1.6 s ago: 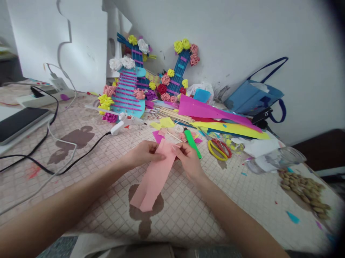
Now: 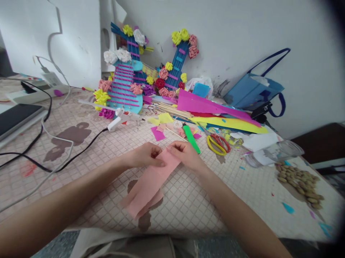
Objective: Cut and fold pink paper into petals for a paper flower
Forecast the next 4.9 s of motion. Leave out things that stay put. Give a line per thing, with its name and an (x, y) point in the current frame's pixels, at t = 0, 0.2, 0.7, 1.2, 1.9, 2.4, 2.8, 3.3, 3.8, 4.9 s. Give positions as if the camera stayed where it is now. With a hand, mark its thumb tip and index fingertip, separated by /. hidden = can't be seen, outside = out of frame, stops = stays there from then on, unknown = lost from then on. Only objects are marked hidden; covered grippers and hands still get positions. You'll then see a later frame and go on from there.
folded pink paper: (153, 181) (152, 180) (154, 171) (159, 162) (166, 158) (165, 155) (165, 156) (162, 159) (161, 158) (166, 144)
left hand: (166, 166)/(154, 161) (165, 162)/(156, 161) (165, 154)/(162, 153) (163, 142)/(160, 142) (164, 149)/(163, 139) (162, 144)/(162, 141) (163, 141)/(162, 143) (166, 145)/(164, 147) stops
right hand: (167, 147)/(168, 152) (173, 140)/(172, 152) (171, 144)/(173, 148) (167, 148)/(173, 135) (170, 148)/(172, 139) (175, 145)/(173, 142) (175, 144)/(174, 146) (169, 147)/(170, 151) (172, 144)/(169, 148) (169, 148)/(170, 146)

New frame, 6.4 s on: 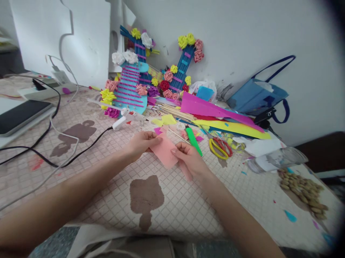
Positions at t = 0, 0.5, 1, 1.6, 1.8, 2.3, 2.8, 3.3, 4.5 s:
folded pink paper: (165, 151) (164, 154) (165, 154) (167, 155) (166, 155) (169, 156) (170, 161) (171, 154) (161, 155)
left hand: (166, 140)/(161, 141) (164, 140)/(160, 144) (165, 138)/(161, 144) (163, 148)/(163, 149) (164, 146)/(163, 149) (166, 151)/(168, 152) (168, 149)/(166, 152) (169, 148)/(171, 148) (164, 146)/(162, 147)
right hand: (172, 150)/(175, 153) (172, 150)/(175, 152) (173, 149)/(176, 151) (179, 141)/(175, 154) (172, 151)/(175, 154) (175, 146)/(176, 153) (175, 146)/(177, 149) (175, 147)/(178, 148) (170, 155)/(175, 157)

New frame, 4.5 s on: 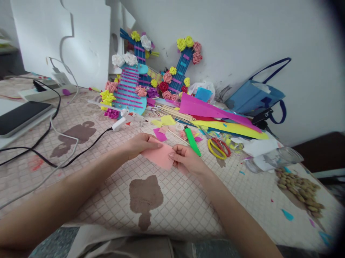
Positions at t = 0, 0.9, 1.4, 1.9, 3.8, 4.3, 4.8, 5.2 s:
folded pink paper: (160, 155) (159, 146) (160, 142) (161, 146) (159, 138) (150, 125) (154, 125) (156, 126)
scissors with yellow and red handles: (216, 146) (213, 144) (217, 131) (187, 141) hidden (186, 151) stops
left hand: (163, 147)/(161, 147) (161, 139)/(160, 140) (160, 135)/(159, 136) (162, 139)/(161, 140) (156, 140)/(158, 135) (151, 126)/(151, 122) (153, 129)/(154, 124) (154, 131)/(156, 128)
right hand: (169, 155)/(174, 157) (212, 146)/(217, 147) (203, 135)/(205, 138) (171, 148)/(178, 147) unknown

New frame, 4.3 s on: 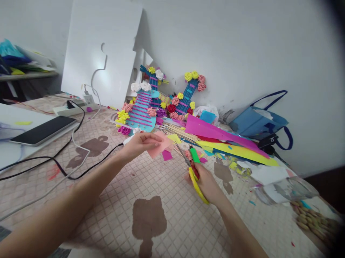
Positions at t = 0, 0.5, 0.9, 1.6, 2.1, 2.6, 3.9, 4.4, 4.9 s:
folded pink paper: (160, 144) (163, 144) (165, 146) (167, 148) (167, 148) (166, 148) (158, 146) (160, 146) (163, 152)
left hand: (160, 145)/(161, 141) (162, 147)/(163, 143) (163, 150)/(165, 147) (163, 153)/(167, 149) (163, 153)/(167, 149) (163, 153)/(167, 149) (158, 142)/(158, 139) (159, 146)/(162, 132) (162, 153)/(166, 132)
right hand: (186, 175)/(188, 169) (187, 177)/(187, 169) (187, 176)/(188, 168) (186, 177)/(187, 168) (186, 175)/(189, 170) (186, 175)/(190, 176) (189, 181)/(183, 188) (187, 182)/(182, 186) (184, 182)/(184, 185)

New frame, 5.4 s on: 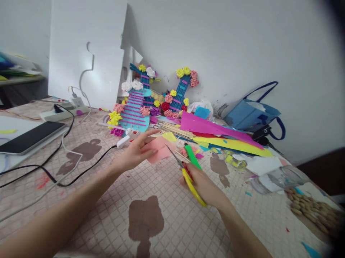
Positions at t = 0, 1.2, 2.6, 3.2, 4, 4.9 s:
folded pink paper: (158, 150) (163, 153) (162, 156) (162, 157) stops
left hand: (157, 151)/(159, 132) (158, 156)/(161, 136) (159, 156)/(162, 138) (161, 157)/(163, 139) (161, 159)/(164, 141) (161, 159)/(164, 142)
right hand: (180, 179)/(185, 178) (179, 174)/(183, 166) (180, 175)/(184, 175) (179, 177)/(183, 182) (179, 178)/(184, 184) (179, 178)/(186, 182)

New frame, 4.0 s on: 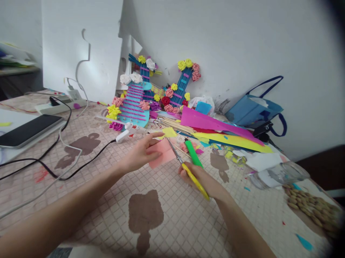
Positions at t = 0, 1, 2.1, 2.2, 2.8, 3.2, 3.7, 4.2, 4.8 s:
folded pink paper: (162, 153) (162, 153) (154, 148) (149, 144) (149, 168) stops
scissors with yellow and red handles: (185, 166) (184, 166) (189, 162) (190, 162) (189, 161) (191, 160) (196, 157) (208, 151) (230, 140)
narrow pink paper strip: hidden hidden (163, 158) (164, 155) (168, 158) (169, 158) (173, 136) (197, 151) (220, 153)
left hand: (162, 154)/(164, 136) (162, 153)/(165, 136) (156, 147)/(157, 131) (153, 144)/(153, 130) (155, 156)/(160, 148) (166, 148)/(168, 144) (173, 125)/(169, 127) (198, 148)/(194, 149) (177, 141)/(175, 138)
right hand: (179, 173)/(184, 179) (179, 173)/(186, 177) (180, 164)/(184, 172) (183, 160)/(183, 171) (189, 156)/(179, 167) (191, 155)/(181, 168) (196, 152)/(185, 163) (197, 148)/(197, 152) (220, 140)/(222, 142)

